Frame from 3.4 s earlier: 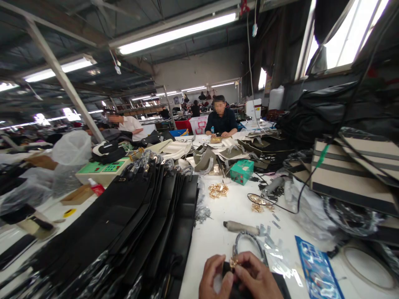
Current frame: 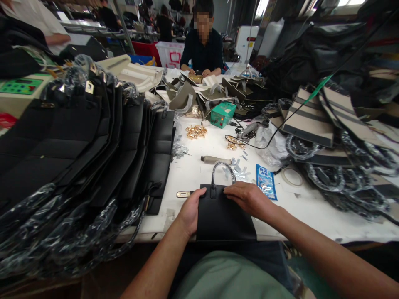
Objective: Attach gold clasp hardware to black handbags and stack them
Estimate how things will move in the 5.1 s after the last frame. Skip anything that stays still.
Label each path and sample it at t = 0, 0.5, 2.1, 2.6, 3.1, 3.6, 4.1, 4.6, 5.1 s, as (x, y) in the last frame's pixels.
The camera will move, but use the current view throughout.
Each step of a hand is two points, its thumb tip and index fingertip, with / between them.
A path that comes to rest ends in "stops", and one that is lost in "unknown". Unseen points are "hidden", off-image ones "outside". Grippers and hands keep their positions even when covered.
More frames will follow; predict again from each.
black handbag: (225, 213) (225, 214) (212, 195) (217, 207) (223, 221) (225, 216) (225, 217) stops
left hand: (207, 191)/(221, 192) (207, 192)/(220, 192) (203, 198)/(206, 201) unknown

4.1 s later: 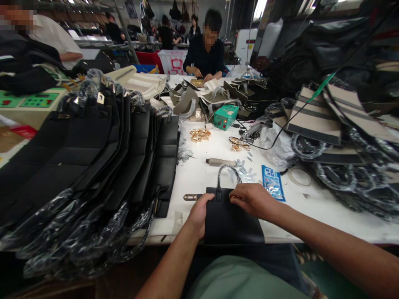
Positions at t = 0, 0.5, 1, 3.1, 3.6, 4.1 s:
black handbag: (233, 218) (232, 219) (234, 220) hidden hidden (239, 209)
left hand: (214, 196)/(224, 198) (215, 197)/(223, 198) (216, 197)/(216, 189) unknown

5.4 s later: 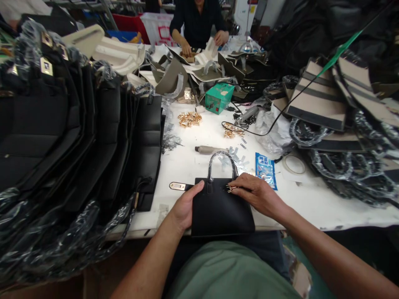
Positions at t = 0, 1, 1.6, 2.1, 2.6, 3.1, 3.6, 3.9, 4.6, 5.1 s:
gold twist-lock clasp: (230, 188) (224, 187) (223, 188) (221, 188) (219, 189) (219, 190) (219, 191) (220, 191) (220, 190) (222, 192)
right hand: (234, 190)/(228, 188) (228, 192)/(221, 189) (226, 192)/(224, 191) (225, 196)/(223, 196) (221, 193)/(221, 192) (223, 194)/(221, 194) (221, 195)/(222, 193) (222, 194)/(222, 194) stops

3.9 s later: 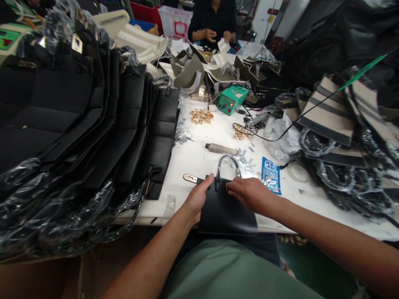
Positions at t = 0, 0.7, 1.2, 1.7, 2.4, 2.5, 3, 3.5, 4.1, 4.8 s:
black handbag: (228, 208) (228, 209) (226, 209) (225, 207) (230, 208) (230, 209) (230, 209) (229, 208) (230, 213) (224, 191)
gold twist-lock clasp: (228, 188) (228, 187) (231, 190) (229, 189) (232, 186) (232, 186) (232, 188) (230, 187) (230, 189) (226, 171)
left hand: (214, 177)/(225, 181) (215, 177)/(229, 184) (215, 178)/(228, 184) (213, 177)/(227, 183) (216, 179)/(225, 182) (215, 179)/(225, 182) (215, 179)/(225, 183) (215, 179)/(226, 182) (214, 178)/(221, 182) (205, 157)/(204, 162)
right hand: (231, 191)/(230, 191) (233, 193)/(229, 192) (233, 192)/(229, 193) (232, 192)/(229, 192) (240, 192)/(234, 189) (239, 191)/(233, 189) (236, 193)/(230, 191) (234, 191)/(230, 190) (233, 192)/(228, 187) (226, 138)/(222, 136)

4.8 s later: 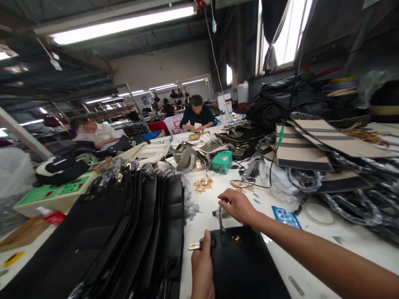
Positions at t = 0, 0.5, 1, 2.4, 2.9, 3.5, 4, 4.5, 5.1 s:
black handbag: (243, 267) (239, 258) (241, 266) outside outside outside outside outside (248, 293)
gold twist-lock clasp: (236, 239) (238, 249) (237, 250) hidden hidden hidden hidden hidden (241, 254)
small gold metal fitting: hidden (207, 187) (209, 192) (222, 255) (222, 257) hidden hidden hidden (222, 258)
left hand: (211, 231)/(215, 235) (210, 246)/(216, 245) (209, 246)/(216, 244) (207, 257)/(215, 251) (207, 258)/(214, 254) (207, 260)/(213, 253) (209, 258)/(214, 251) (211, 255)/(217, 250) (213, 255)/(218, 252)
right hand: (223, 204)/(220, 203) (209, 188)/(209, 188) (211, 194)/(209, 193) (226, 260)/(224, 255) (223, 262)/(224, 262) (221, 261)/(220, 253) (221, 261)/(219, 254) (223, 262)/(220, 258) (240, 280)/(232, 268)

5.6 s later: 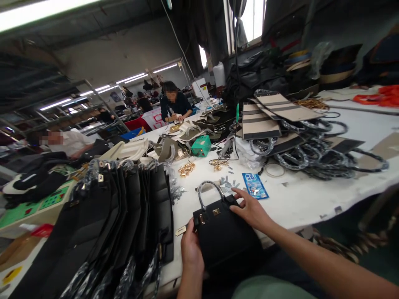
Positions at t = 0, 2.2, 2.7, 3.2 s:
black handbag: (226, 235) (197, 241) (201, 241) (201, 236)
gold twist-lock clasp: (216, 212) (190, 246) (194, 248) (195, 243)
small gold metal fitting: (201, 219) (175, 258) (185, 257) hidden
left hand: (196, 220)/(202, 216) (207, 226)/(205, 218) (211, 226)/(208, 220) (210, 222)/(209, 219)

